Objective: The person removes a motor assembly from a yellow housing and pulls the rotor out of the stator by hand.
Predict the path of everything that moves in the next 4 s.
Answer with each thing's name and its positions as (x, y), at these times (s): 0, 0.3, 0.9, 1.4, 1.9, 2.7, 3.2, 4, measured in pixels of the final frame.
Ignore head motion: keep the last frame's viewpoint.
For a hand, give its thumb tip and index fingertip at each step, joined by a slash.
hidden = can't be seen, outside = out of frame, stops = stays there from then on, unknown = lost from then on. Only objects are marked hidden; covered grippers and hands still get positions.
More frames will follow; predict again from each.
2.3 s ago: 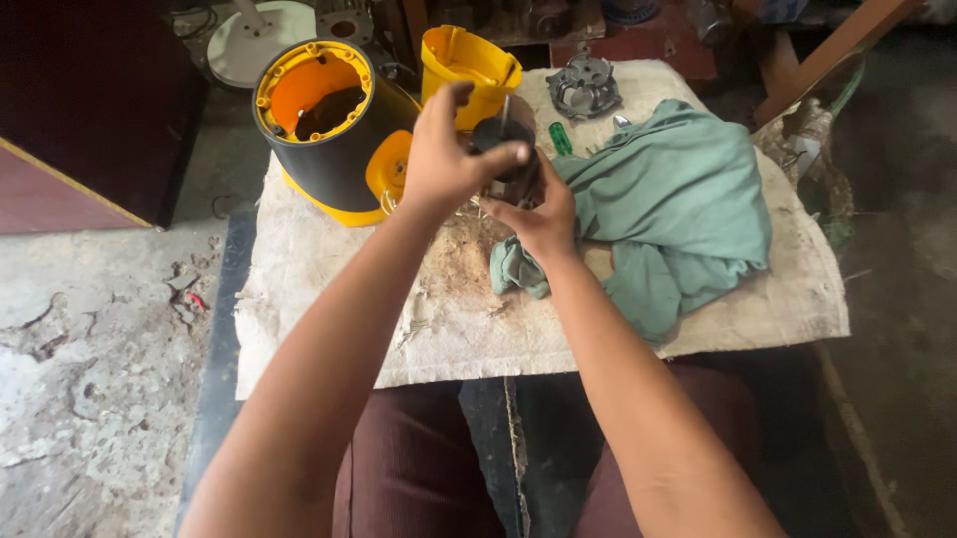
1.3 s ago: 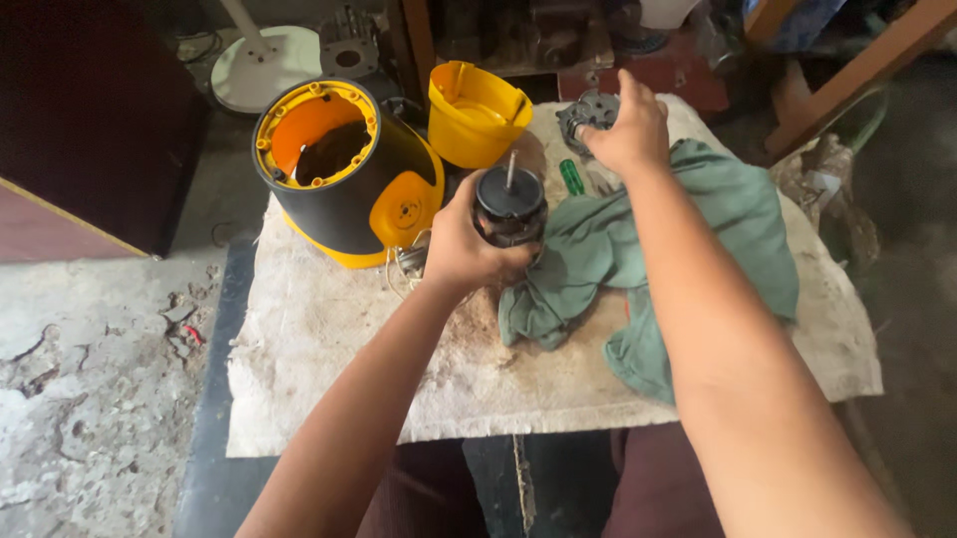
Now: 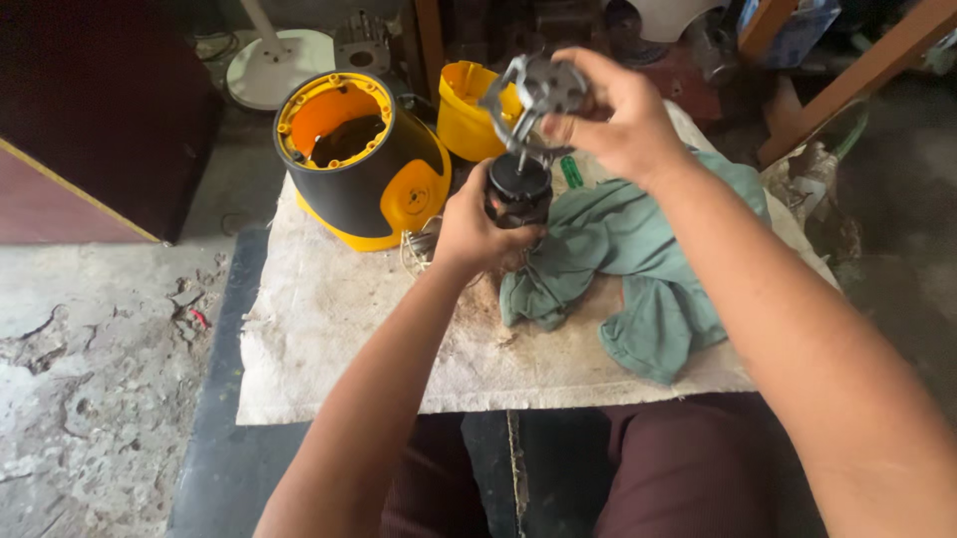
grey metal motor end bracket: (538, 99) (520, 148) (514, 166) (513, 167) (512, 164) (511, 166) (506, 164) (514, 160)
left hand: (539, 233)/(503, 164) (539, 232)/(505, 171) (536, 237)/(501, 193) (537, 237)/(495, 182) stops
right hand: (539, 129)/(550, 61) (525, 172)/(529, 113) (519, 188)/(525, 130) (520, 189)/(526, 123) (516, 177)/(539, 115) (518, 174)/(531, 141) (507, 174)/(529, 132) (500, 182)/(532, 127)

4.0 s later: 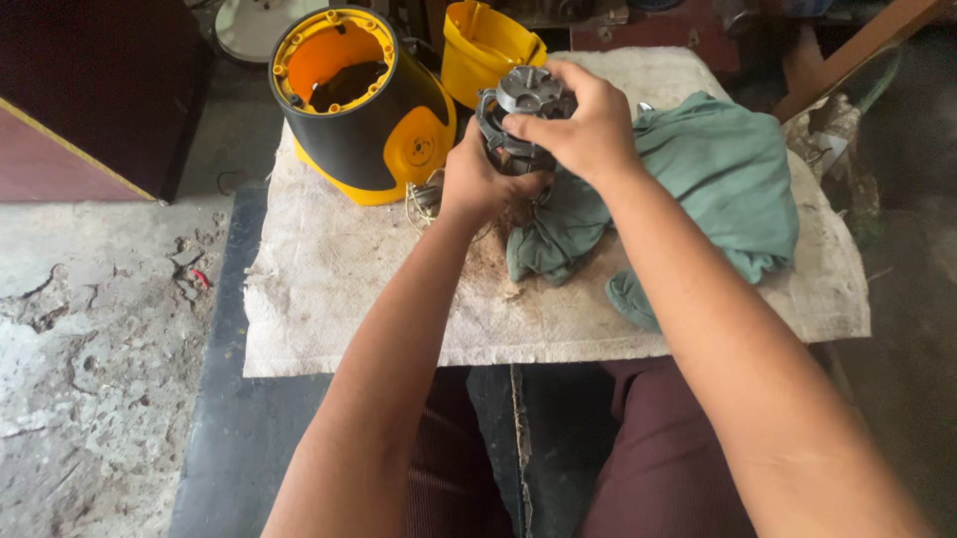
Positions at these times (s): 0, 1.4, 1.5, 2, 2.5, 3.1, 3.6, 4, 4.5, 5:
dark electric motor with shaft and wires: (517, 155) (526, 142) (529, 139) (547, 140) (544, 135) (546, 142) (515, 160) (521, 152) stops
grey metal motor end bracket: (525, 103) (531, 93) (535, 93) (559, 97) (554, 94) (555, 100) (510, 113) (515, 107) (506, 101) (515, 99)
left hand: (546, 181)/(504, 124) (519, 143)/(504, 122) (522, 137)/(508, 119) (546, 142)/(523, 109) (540, 143)/(517, 117) (537, 159)/(512, 116) (513, 174)/(495, 127) (522, 147)/(462, 82) (510, 148)/(481, 75) (526, 151)/(487, 87)
right hand: (510, 127)/(544, 67) (523, 182)/(547, 123) (524, 181)/(542, 126) (540, 177)/(549, 145) (545, 166)/(546, 143) (541, 181)/(560, 125) (508, 199)/(534, 125) (505, 194)/(530, 131) (508, 191)/(535, 121) (507, 185)/(536, 125)

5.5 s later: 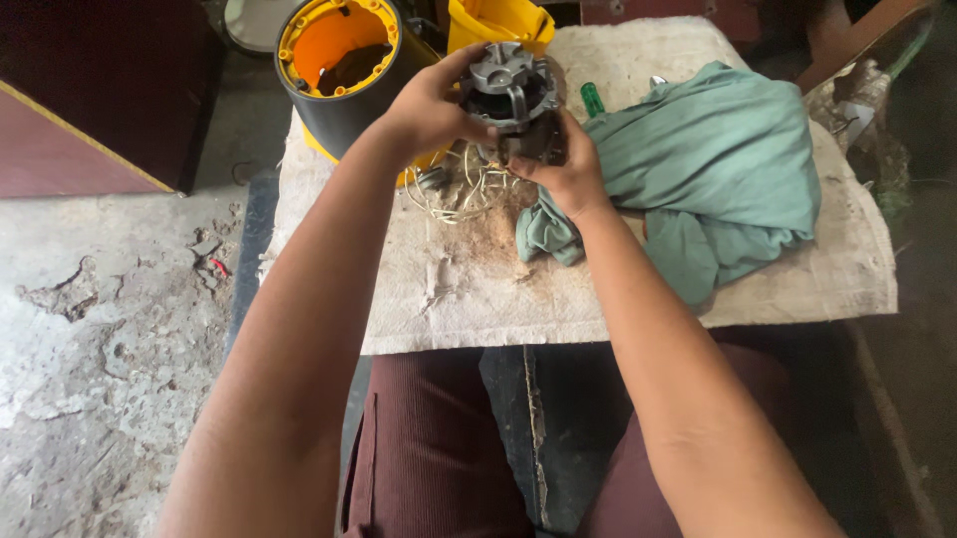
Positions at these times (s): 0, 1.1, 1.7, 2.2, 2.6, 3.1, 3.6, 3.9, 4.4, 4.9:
grey metal motor end bracket: (508, 81) (527, 75) stops
left hand: (491, 140)/(485, 49) (510, 68)/(483, 61) (534, 87)/(483, 55) (541, 103)/(487, 62) (495, 90)/(500, 27) (541, 100)/(515, 37) (537, 107)/(513, 40) (537, 116)/(510, 41) (537, 120)/(512, 44) (540, 123)/(517, 43)
right hand: (515, 163)/(532, 110) (522, 158)/(537, 108) (527, 159)/(541, 113) (526, 158)/(540, 113) (525, 159)/(539, 107) (522, 160)/(536, 108) (522, 161)/(537, 110) (521, 161)/(536, 111) (573, 91)/(539, 86) (571, 101)/(547, 108)

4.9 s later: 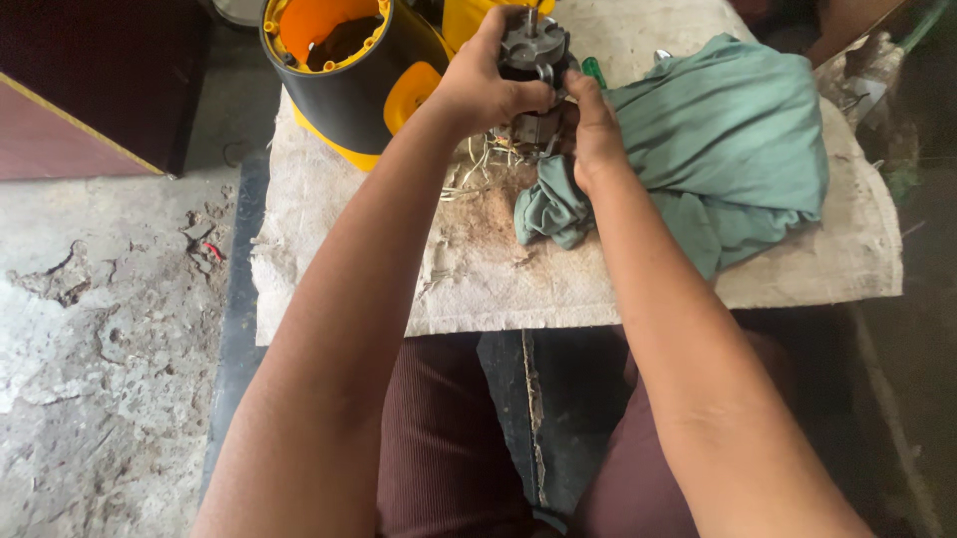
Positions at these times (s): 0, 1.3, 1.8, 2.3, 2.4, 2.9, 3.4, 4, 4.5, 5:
dark electric motor with shaft and wires: (528, 111) (504, 98) (520, 104) (518, 102) (517, 101) (515, 97) (509, 98) (510, 97) (512, 96) (527, 108)
grey metal motor end bracket: (532, 54) (493, 44) (517, 50) (520, 47) (518, 45) (507, 43) (504, 50) (503, 49) (509, 49) (529, 59)
left hand: (545, 99)/(521, 14) (510, 62)/(483, 14) (529, 82)/(498, 13) (532, 75)/(501, 9) (529, 72)/(497, 9) (517, 72)/(494, 11) (504, 86)/(500, 11) (504, 93)/(502, 10) (517, 95)/(505, 13) (536, 112)/(523, 22)
right hand: (577, 76)/(551, 84) (550, 101)/(546, 71) (534, 128)/(548, 76) (537, 125)/(545, 80) (535, 123)/(547, 76) (531, 131)/(548, 74) (538, 132)/(549, 77) (539, 134)/(550, 80) (546, 126)/(547, 76) (557, 70)/(530, 77)

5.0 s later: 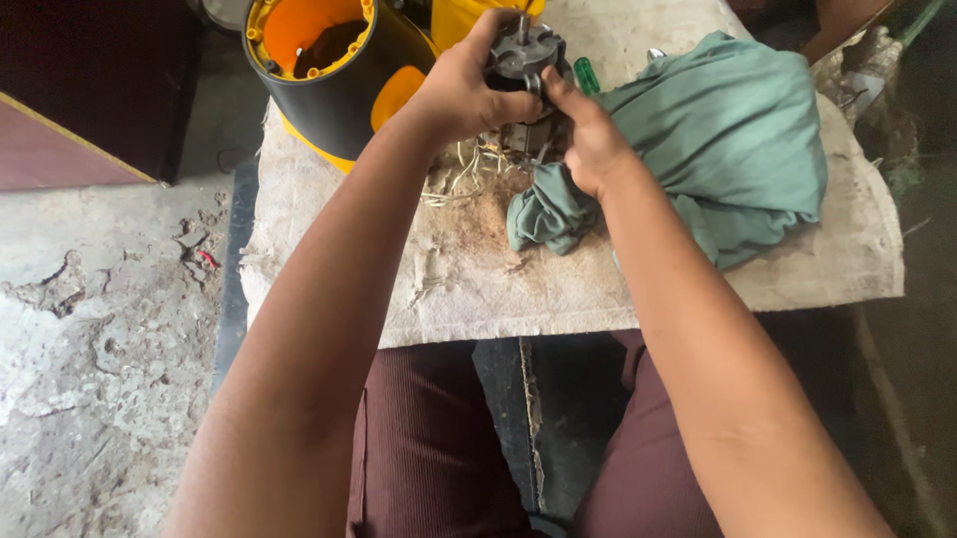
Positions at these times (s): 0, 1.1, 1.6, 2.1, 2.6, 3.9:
left hand: (532, 116)/(518, 24) (523, 117)/(509, 27) (521, 106)/(505, 25) (486, 51)/(497, 33) (468, 55)/(491, 64) (499, 125)/(503, 65)
right hand: (554, 73)/(525, 79) (547, 86)/(513, 98) (552, 84)/(521, 96) (577, 65)/(534, 67) (567, 67)/(541, 68) (524, 133)/(538, 88)

